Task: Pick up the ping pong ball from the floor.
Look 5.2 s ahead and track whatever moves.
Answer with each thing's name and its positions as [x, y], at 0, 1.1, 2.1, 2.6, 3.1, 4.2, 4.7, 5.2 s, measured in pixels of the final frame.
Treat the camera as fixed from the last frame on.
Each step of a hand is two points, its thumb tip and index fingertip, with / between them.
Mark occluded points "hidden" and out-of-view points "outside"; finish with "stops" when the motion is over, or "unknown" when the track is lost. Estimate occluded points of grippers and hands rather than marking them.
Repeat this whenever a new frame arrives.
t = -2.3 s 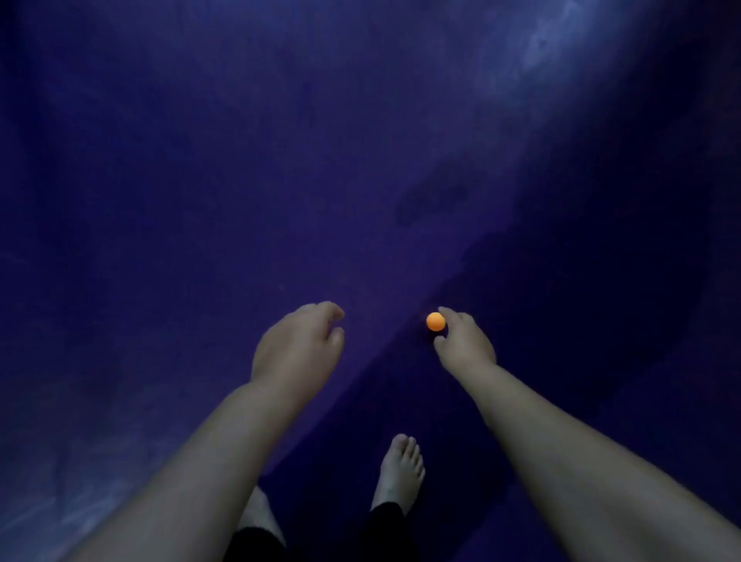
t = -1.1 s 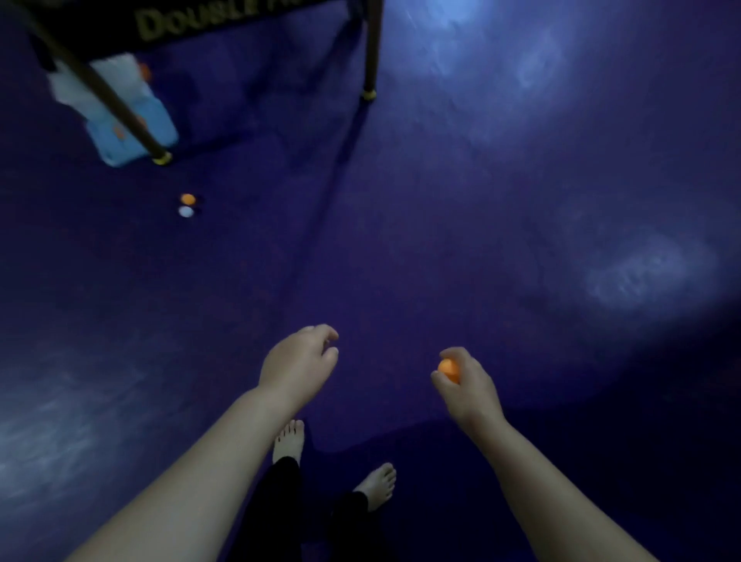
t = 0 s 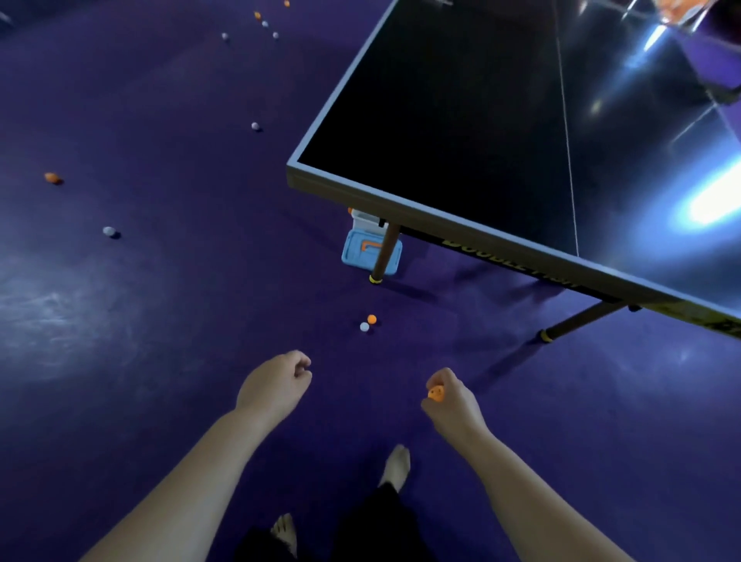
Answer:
orange ping pong ball: [437, 394] hidden hidden hidden [222, 278] hidden hidden hidden
orange ping pong ball: [372, 319] [372, 319] [372, 313] [332, 329] [217, 283] [191, 61] [220, 51] [290, 81]
white ping pong ball: [364, 327] [364, 327] [327, 343] [304, 353] [174, 335] [105, 63] [145, 23] [261, 41]
left hand: [307, 367]/[309, 357] [311, 307]/[310, 305] [360, 324]/[358, 318] [303, 351]/[299, 350] [174, 324]/[164, 325] [103, 48]/[104, 40] [136, 7]/[148, 4] [255, 26]/[261, 23]
right hand: [430, 403]/[429, 391] [367, 294]/[368, 295] [367, 315]/[369, 311] [324, 333]/[325, 324] [200, 290]/[209, 277] [176, 55]/[175, 42] [203, 39]/[208, 30] [277, 64]/[286, 66]

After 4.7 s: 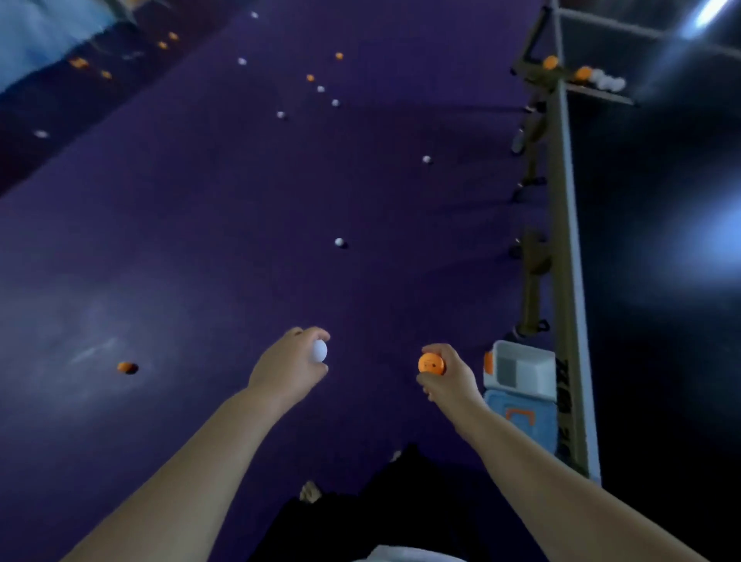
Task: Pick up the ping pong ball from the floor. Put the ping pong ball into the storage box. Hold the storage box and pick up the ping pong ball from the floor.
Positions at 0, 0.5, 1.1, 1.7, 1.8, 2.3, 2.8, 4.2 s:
white storage box with orange latches: [522, 370] [522, 370] [522, 370] [521, 376] [521, 376] [471, 351] [411, 282] [194, 339]
orange ping pong ball: hidden hidden hidden hidden [497, 357] [463, 340] [409, 272] [172, 355]
orange ping pong ball: [431, 365] [480, 310] [498, 350] [487, 347] [486, 347] [478, 344] [419, 287] [186, 360]
white ping pong ball: [317, 350] [442, 258] [466, 311] [487, 343] [482, 340] [455, 334] [408, 306] [193, 366]
left hand: [319, 360]/[327, 333] [441, 262]/[444, 249] [465, 313]/[471, 307] [483, 343]/[494, 340] [479, 342]/[488, 340] [451, 336]/[463, 327] [387, 273]/[393, 269] [182, 405]/[177, 403]
right hand: [423, 380]/[421, 351] [468, 305]/[477, 299] [488, 349]/[497, 349] [504, 380]/[521, 393] [499, 381]/[509, 393] [459, 360]/[466, 367] [423, 302]/[429, 291] [213, 333]/[203, 328]

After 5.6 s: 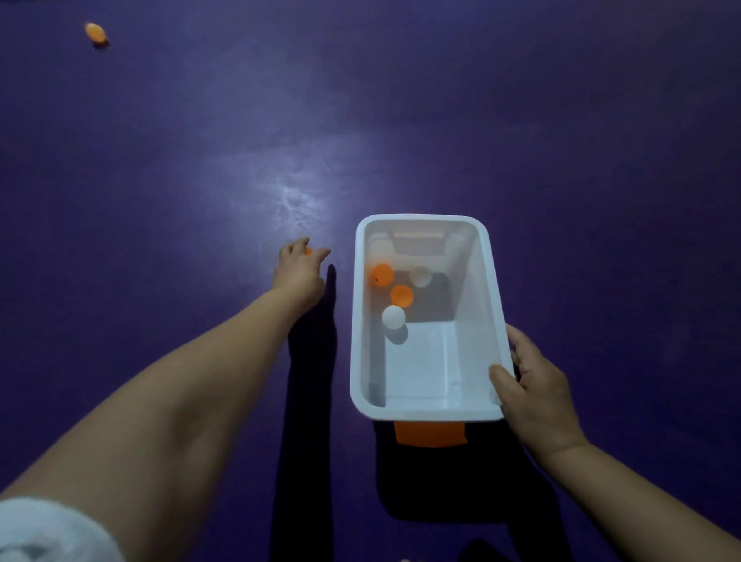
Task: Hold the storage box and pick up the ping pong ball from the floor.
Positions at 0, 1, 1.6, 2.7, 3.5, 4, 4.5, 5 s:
white storage box with orange latches: [430, 317] [609, 267] outside hidden hidden hidden hidden hidden
orange ping pong ball: [381, 275] [543, 242] outside hidden hidden hidden hidden hidden
orange ping pong ball: [402, 297] [562, 262] outside hidden hidden hidden hidden hidden
white ping pong ball: [420, 276] [563, 230] outside hidden hidden hidden hidden hidden
white ping pong ball: [394, 316] [534, 268] [708, 339] outside hidden hidden hidden hidden
orange ping pong ball: [308, 250] [582, 349] [698, 356] outside hidden hidden hidden hidden
left hand: [312, 274]/[323, 245] [550, 272]/[527, 262] [732, 327]/[724, 326] unknown
right hand: [494, 368]/[483, 328] [694, 336]/[690, 293] outside unknown

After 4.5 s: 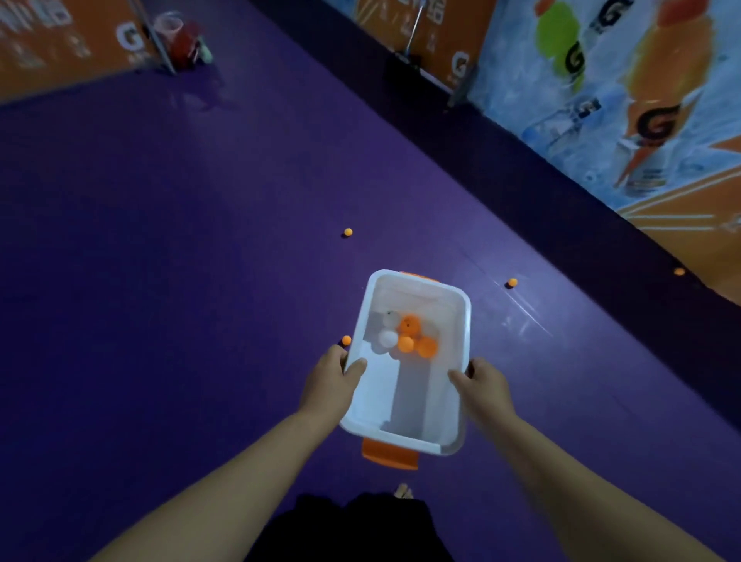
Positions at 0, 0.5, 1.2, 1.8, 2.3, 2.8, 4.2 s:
white storage box with orange latches: [409, 362] [391, 265] [374, 274] [379, 284] [381, 254] [383, 217] [403, 209]
orange ping pong ball: [410, 326] [392, 238] [369, 255] [372, 270] [377, 238] [380, 211] [398, 204]
orange ping pong ball: [426, 348] [406, 249] [376, 261] [379, 276] [375, 252] [374, 222] [391, 213]
white ping pong ball: [391, 320] [379, 239] [361, 258] [366, 272] [370, 240] [373, 209] [398, 200]
white ping pong ball: [388, 338] [378, 253] [361, 265] [365, 279] [368, 246] [371, 215] [392, 207]
orange ping pong ball: [405, 343] [391, 250] [369, 263] [372, 277] [376, 245] [378, 217] [395, 210]
white ping pong ball: [430, 330] [409, 243] [382, 262] [385, 274] [388, 255] [391, 228] [405, 228]
orange ping pong ball: [346, 341] [346, 341] [346, 341] [346, 341] [348, 256] [368, 234] [384, 222]
yellow-orange ping pong ball: [347, 233] [347, 233] [347, 233] [347, 233] [347, 233] [347, 233] [382, 196]
left hand: [361, 357]/[353, 369] [313, 274]/[310, 271] [330, 312]/[328, 309] [346, 336]/[341, 332] [355, 251]/[347, 246] [349, 207]/[345, 206] [386, 191]/[386, 188]
right hand: [454, 375]/[469, 383] [423, 266]/[430, 269] [391, 271]/[394, 273] [393, 285]/[396, 287] [396, 255]/[399, 258] [399, 218]/[401, 220] [415, 211]/[415, 213]

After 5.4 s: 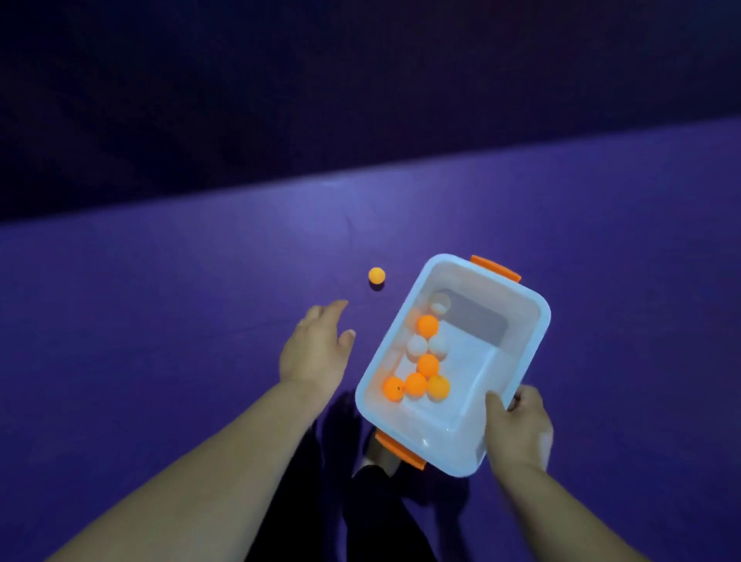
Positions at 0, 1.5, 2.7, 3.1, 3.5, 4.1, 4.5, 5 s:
white storage box with orange latches: [453, 364] [552, 280] hidden outside outside outside outside outside
orange ping pong ball: [427, 326] [532, 220] hidden outside outside outside outside outside
white ping pong ball: [439, 304] [547, 201] hidden outside outside outside outside outside
white ping pong ball: [417, 345] hidden hidden outside outside outside outside outside
white ping pong ball: [439, 346] [544, 243] hidden outside outside outside outside outside
orange ping pong ball: [394, 388] [479, 299] hidden outside outside outside outside hidden
yellow-orange ping pong ball: [438, 387] [515, 292] hidden outside outside outside outside outside
yellow-orange ping pong ball: [376, 276] [540, 247] hidden outside outside outside outside outside
left hand: [347, 324]/[337, 293] [548, 244]/[569, 222] unknown
right hand: [498, 390]/[503, 398] [607, 310]/[608, 318] unknown

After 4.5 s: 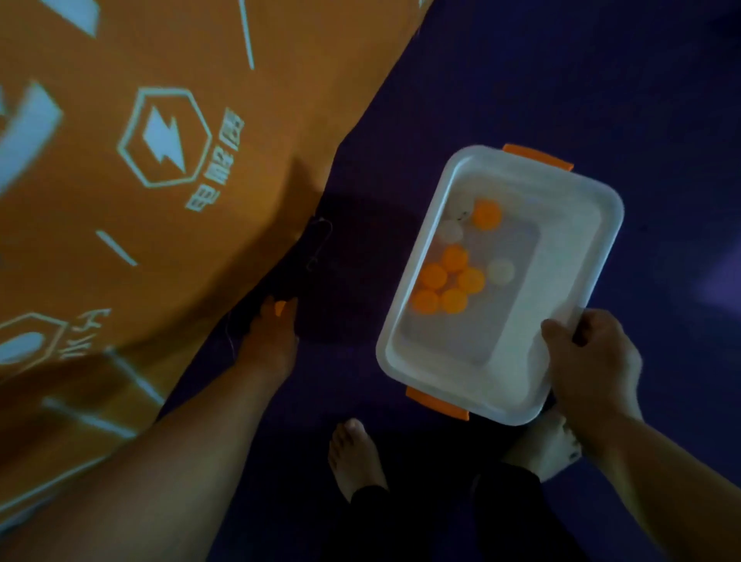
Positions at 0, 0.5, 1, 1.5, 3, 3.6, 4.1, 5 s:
white storage box with orange latches: [500, 284] [525, 287] outside hidden outside outside outside hidden
orange ping pong ball: [486, 214] [520, 224] outside hidden outside outside outside hidden
white ping pong ball: [460, 211] [496, 210] outside hidden outside outside outside hidden
white ping pong ball: [449, 232] [483, 233] outside hidden outside outside outside hidden
white ping pong ball: [500, 271] [548, 237] outside hidden outside outside outside hidden
yellow-orange ping pong ball: [453, 300] [494, 286] hidden hidden hidden hidden hidden hidden
yellow-orange ping pong ball: [470, 280] [524, 255] outside hidden hidden hidden hidden hidden
orange ping pong ball: [280, 307] [346, 290] outside hidden hidden hidden hidden hidden
left hand: [290, 332]/[290, 294] [356, 285]/[343, 268] unknown
right hand: [548, 317]/[557, 317] [581, 324]/[588, 329] outside unknown

